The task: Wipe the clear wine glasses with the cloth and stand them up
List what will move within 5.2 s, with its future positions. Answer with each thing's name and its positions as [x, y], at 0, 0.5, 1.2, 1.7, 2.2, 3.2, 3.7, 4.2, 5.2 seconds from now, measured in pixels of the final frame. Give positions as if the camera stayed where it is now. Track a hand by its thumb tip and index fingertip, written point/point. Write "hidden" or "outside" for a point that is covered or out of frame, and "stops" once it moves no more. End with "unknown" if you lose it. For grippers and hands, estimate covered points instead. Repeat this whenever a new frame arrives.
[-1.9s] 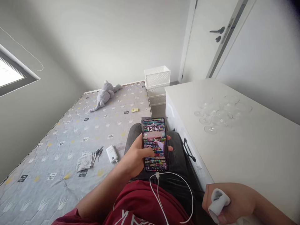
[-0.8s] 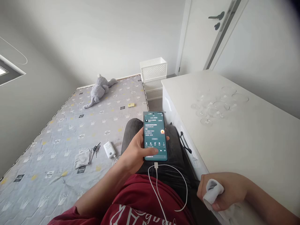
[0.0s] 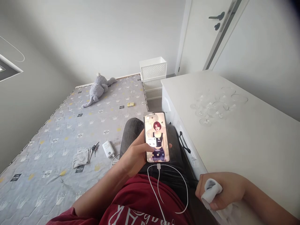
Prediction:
black smartphone: [157, 137] [155, 141] [155, 144] [155, 143] [153, 142] [153, 142] [154, 147] stops
left hand: [156, 149]/[159, 126] [147, 129]/[160, 132] [150, 133]/[161, 134] [147, 130]/[161, 133] [163, 146]/[162, 137] [152, 135]/[160, 135] [146, 126]/[160, 134] [147, 131]/[158, 131] [152, 136]/[158, 133]

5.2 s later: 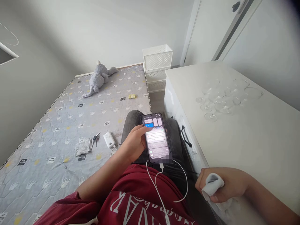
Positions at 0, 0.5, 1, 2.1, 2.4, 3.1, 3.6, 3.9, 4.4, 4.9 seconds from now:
black smartphone: [156, 137] [156, 138] [156, 138] [156, 137] [156, 138] [157, 137] [158, 127] stops
left hand: [154, 128]/[161, 126] [155, 134]/[160, 126] [152, 128]/[160, 124] [148, 120]/[159, 121] [154, 132]/[160, 123] [151, 124]/[158, 119] [159, 148]/[161, 118] [165, 151]/[160, 115] [158, 150]/[159, 117] [166, 151]/[159, 118]

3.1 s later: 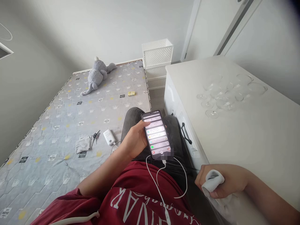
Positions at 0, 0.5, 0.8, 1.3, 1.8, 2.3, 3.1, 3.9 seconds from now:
black smartphone: [157, 134] [158, 124] [159, 124] [158, 125] [157, 125] [158, 125] [135, 122] [131, 126]
light grey cloth: [214, 186] [214, 185] [214, 185] [213, 185] [214, 185] [213, 185] [210, 181] [220, 144]
left hand: [151, 122]/[158, 116] [159, 145]/[161, 114] [165, 149]/[160, 112] [158, 147]/[159, 114] [166, 148]/[159, 115] [155, 140]/[156, 112] [134, 119]/[134, 118] [130, 133]/[127, 127]
right hand: [223, 211]/[219, 192] [224, 213]/[218, 192] [223, 212]/[219, 193] [222, 211]/[218, 192] [224, 213]/[219, 192] [220, 209]/[219, 190] [219, 204]/[213, 189] [224, 134]/[214, 141]

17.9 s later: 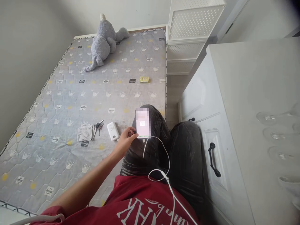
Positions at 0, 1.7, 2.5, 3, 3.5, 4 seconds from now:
black smartphone: [143, 124] [142, 124] [140, 124] [140, 114] stops
left hand: [138, 133]/[136, 132] [138, 131]/[135, 117] [140, 119]/[138, 113] [299, 153]/[292, 160] outside/[282, 206] outside/[298, 197]

